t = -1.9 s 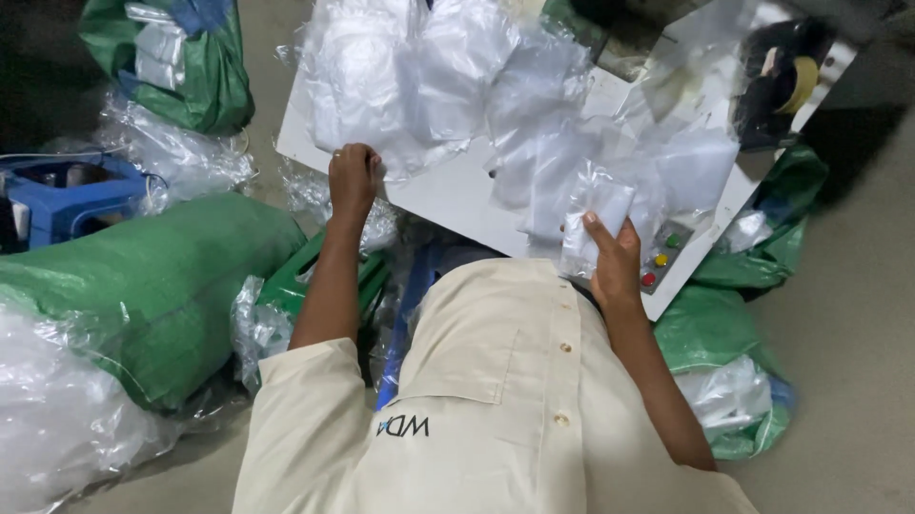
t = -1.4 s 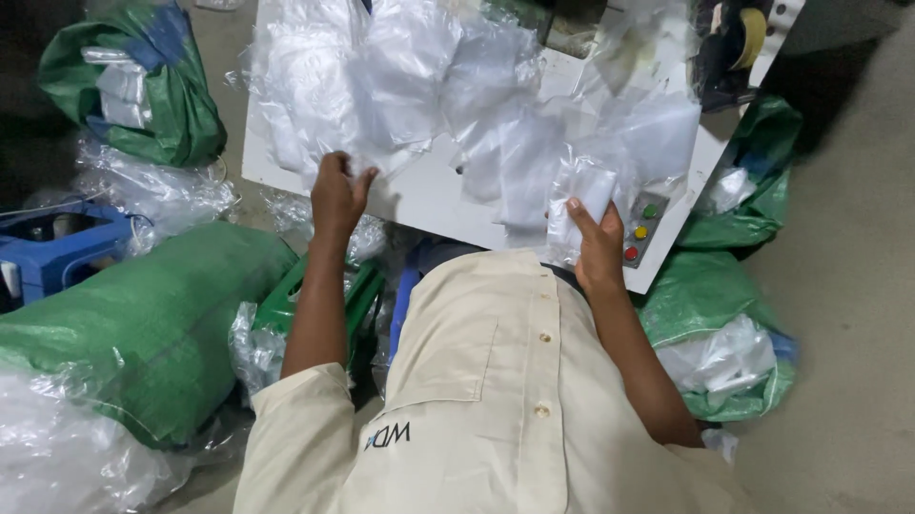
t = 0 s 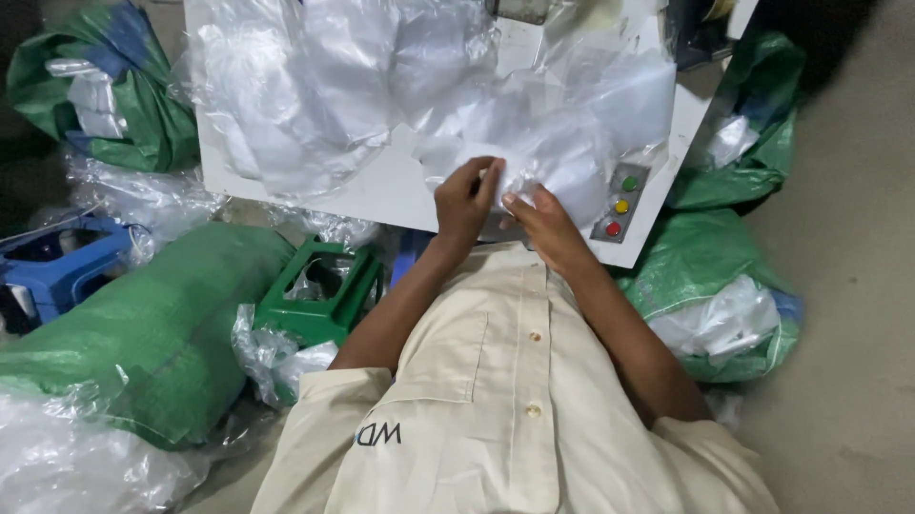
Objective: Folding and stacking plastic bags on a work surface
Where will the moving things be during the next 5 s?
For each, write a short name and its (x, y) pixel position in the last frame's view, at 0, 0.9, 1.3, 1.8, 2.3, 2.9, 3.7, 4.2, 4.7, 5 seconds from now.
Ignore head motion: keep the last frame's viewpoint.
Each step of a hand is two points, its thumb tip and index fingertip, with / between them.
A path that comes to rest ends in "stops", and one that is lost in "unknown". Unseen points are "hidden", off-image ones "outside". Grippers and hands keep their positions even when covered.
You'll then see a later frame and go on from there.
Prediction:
bundle of clear plastic bags: (526, 178) (496, 56) stops
bundle of clear plastic bags: (569, 164) (569, 164) (547, 189) (545, 181) (551, 216) (529, 257) (486, 217) (524, 185) stops
left hand: (500, 167)/(499, 162) (431, 141)/(399, 138) (512, 198)/(509, 182) (515, 196)/(506, 181) (532, 251)/(532, 228) (526, 242)/(508, 268) (491, 197)/(496, 198) (321, 185)/(301, 182) (316, 172)/(311, 170) (300, 163)/(301, 168)
right hand: (500, 194)/(509, 191) (570, 194)/(587, 181) (555, 197)/(597, 182) (544, 186)/(570, 198) (546, 233)/(559, 202) (546, 241)/(533, 240) (477, 224)/(487, 205) (509, 188)/(531, 178) stops

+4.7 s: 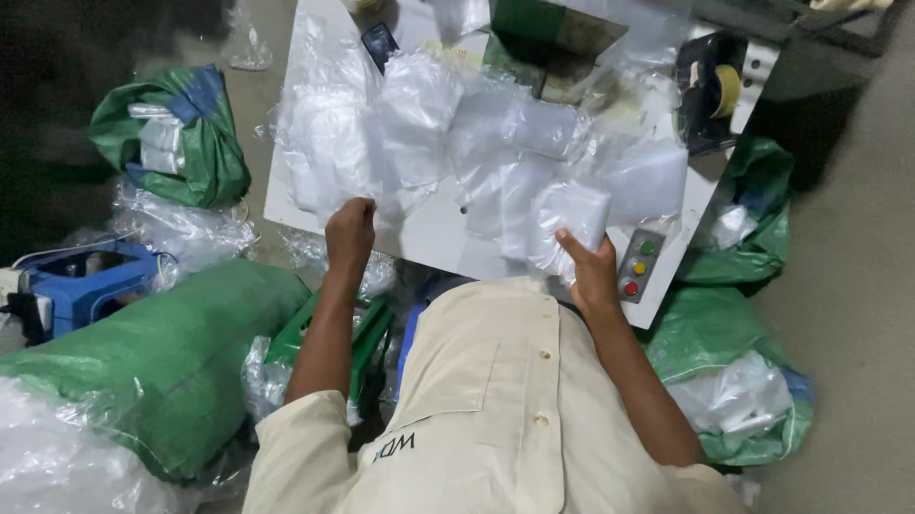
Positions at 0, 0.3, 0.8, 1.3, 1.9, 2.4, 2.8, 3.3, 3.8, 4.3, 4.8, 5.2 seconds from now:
bundle of clear plastic bags: (569, 226) (565, 227) (543, 224) (585, 222) (579, 263) (582, 282) (551, 123) (561, 110) stops
bundle of clear plastic bags: (522, 200) (522, 200) (522, 200) (522, 200) (522, 200) (522, 200) (522, 200) (537, 204) (543, 203) (555, 269) (572, 227) (535, 238)
left hand: (374, 207)/(371, 204) (368, 195)/(367, 200) (505, 188)/(509, 210) (551, 189)/(552, 204) (589, 241)/(581, 236) (623, 263)/(613, 258) (498, 228)/(498, 231) (539, 226)/(510, 219) (551, 222)/(515, 218) (560, 297)/(513, 304) (557, 237)/(521, 228) (496, 214)/(500, 212)
right hand: (552, 228)/(571, 224) (549, 230)/(571, 222) (544, 232)/(557, 226) (574, 223)/(591, 218) (580, 246)/(592, 231) (583, 245)/(576, 253) (593, 145)/(597, 124) (535, 248)/(556, 217) (541, 248)/(560, 218) (574, 308)/(567, 266) (563, 238)/(583, 239) (515, 244)/(520, 240)

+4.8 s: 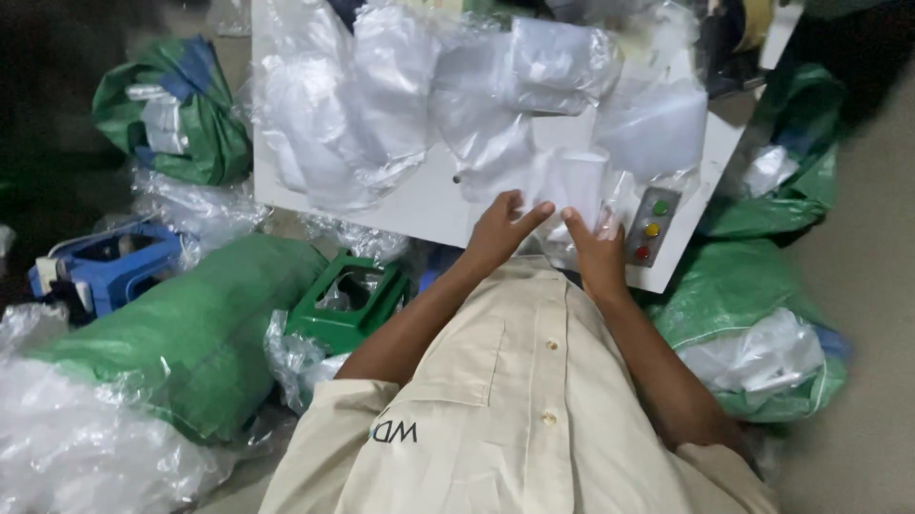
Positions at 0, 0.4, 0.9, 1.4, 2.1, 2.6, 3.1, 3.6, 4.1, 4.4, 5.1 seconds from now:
bundle of clear plastic bags: (572, 193) (520, 213) (528, 214) (522, 211) (517, 193) (533, 219) (547, 220) (567, 118) (557, 60) stops
bundle of clear plastic bags: (393, 79) (393, 79) (393, 79) (393, 79) (393, 79) (393, 79) (393, 79) (393, 79) (397, 67) (405, 82) (512, 245)
left hand: (553, 207)/(519, 195) (488, 184)/(494, 180) (356, 195)/(337, 202) (354, 174)/(359, 187) (458, 164)/(471, 186) (536, 182)/(529, 187) (544, 181)/(538, 184) (466, 112)/(465, 112) (401, 73)/(344, 62) (407, 79)/(372, 82) (490, 254)/(455, 295)
right hand: (561, 207)/(585, 205) (506, 219)/(513, 212) (510, 220)/(527, 204) (500, 218)/(521, 205) (499, 201)/(516, 188) (515, 221)/(531, 220) (543, 196)/(549, 188) (600, 122)/(595, 133) (573, 138)/(581, 123) (566, 153)/(573, 139) (561, 249)/(565, 208)

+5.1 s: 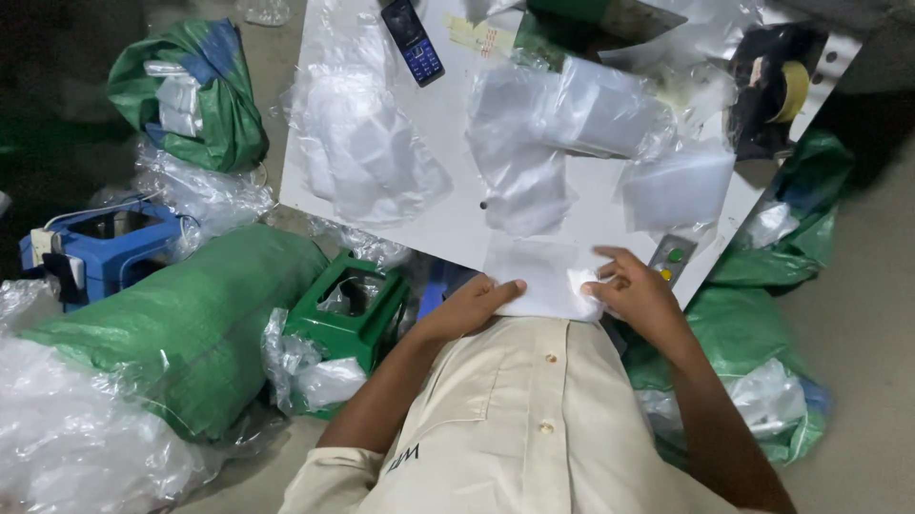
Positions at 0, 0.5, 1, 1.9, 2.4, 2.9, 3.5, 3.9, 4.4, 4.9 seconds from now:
bundle of clear plastic bags: (543, 280) (557, 249) (619, 266) (627, 272) stops
bundle of clear plastic bags: hidden hidden hidden outside (745, 77) (677, 185) (545, 290) (550, 252) (546, 247) (567, 230)
bundle of clear plastic bags: hidden hidden hidden outside outside (576, 197) (573, 238) stops
left hand: (525, 289)/(486, 325) (558, 241)/(559, 239) (511, 178)/(517, 189) outside (488, 88)/(469, 40) (554, 218)/(534, 197) (541, 315)/(536, 249) (527, 237)/(512, 209) (513, 208)/(519, 206) (404, 163)/(405, 172)
right hand: (588, 288)/(596, 249) (549, 270)/(580, 250) (611, 264)/(625, 260) outside/(686, 20) (749, 92)/(788, 97) (660, 216)/(684, 197) (572, 291)/(556, 286) (555, 250)/(561, 244) (527, 247)/(532, 234) (551, 238)/(562, 231)

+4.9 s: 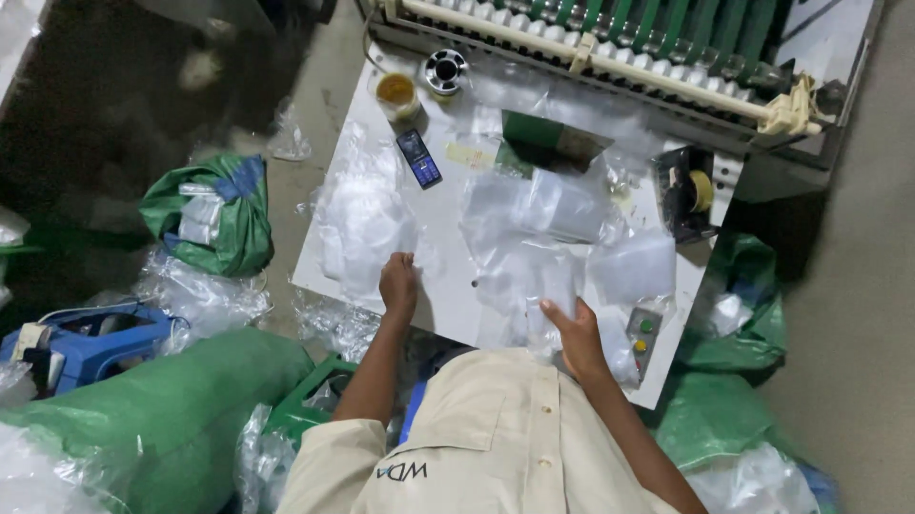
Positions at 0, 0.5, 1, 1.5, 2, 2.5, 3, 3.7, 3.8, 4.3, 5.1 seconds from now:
bundle of clear plastic bags: (552, 293) (551, 295) (517, 294) (512, 308) (528, 311) (560, 226) (562, 193) stops
bundle of clear plastic bags: (558, 270) (558, 270) (558, 270) (558, 270) (558, 270) (558, 270) (535, 283) (550, 330) (541, 335) (533, 293) (548, 296)
left hand: (408, 253)/(408, 262) (445, 266)/(419, 266) (495, 299)/(491, 294) (509, 265)/(512, 276) (535, 283)/(532, 282) (545, 302)/(540, 302) (539, 299)/(508, 294) (533, 341)/(517, 364) (528, 320)/(517, 343) (516, 291)/(505, 288) (426, 262)/(422, 272)
right hand: (539, 301)/(547, 297) (537, 298)/(548, 297) (516, 306)/(527, 300) (520, 316)/(519, 293) (523, 303)/(518, 295) (589, 238)/(592, 240) (546, 308)/(562, 298) (546, 363)/(543, 328) (528, 366)/(520, 355) (515, 307)/(524, 305) (533, 300)/(546, 302)

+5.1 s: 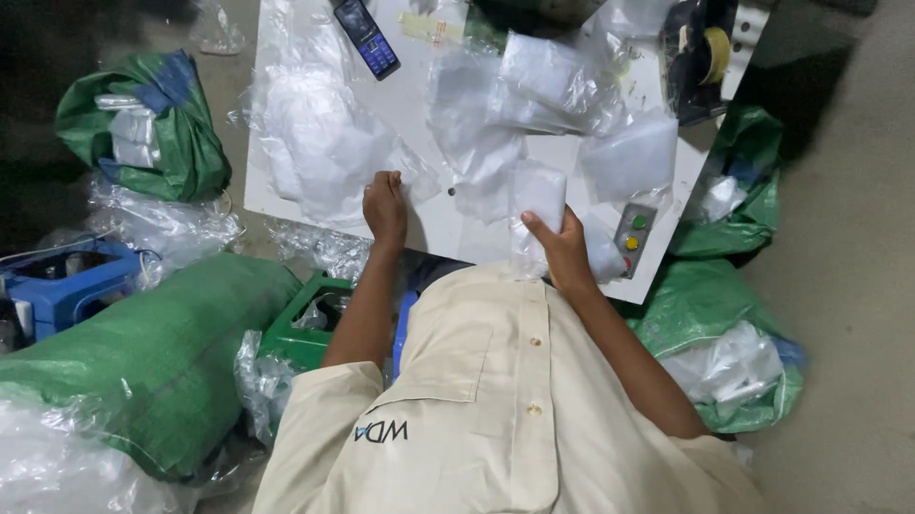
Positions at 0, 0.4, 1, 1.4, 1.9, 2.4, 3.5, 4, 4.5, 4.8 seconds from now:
bundle of clear plastic bags: (536, 211) (541, 215) (542, 224) (511, 221) (517, 229) (540, 229) (562, 44) stops
bundle of clear plastic bags: (483, 168) (483, 168) (483, 168) (483, 168) (483, 168) (483, 168) (485, 143) (524, 236) (523, 212) (546, 195)
left hand: (397, 171)/(393, 183) (391, 174)/(390, 186) (401, 172)/(394, 187) (497, 208)/(491, 208) (504, 169)/(507, 187) (534, 191)/(532, 193) (499, 159)/(475, 176) (517, 241)/(506, 259) (510, 211)/(510, 218) (414, 186)/(407, 187)
right hand: (519, 211)/(534, 211) (526, 210)/(539, 210) (528, 214)/(543, 211) (497, 220)/(508, 208) (514, 226)/(508, 208) (527, 213)/(519, 203) (499, 191)/(519, 154) (539, 256)/(539, 221) (499, 230)/(508, 221) (514, 212)/(535, 199)

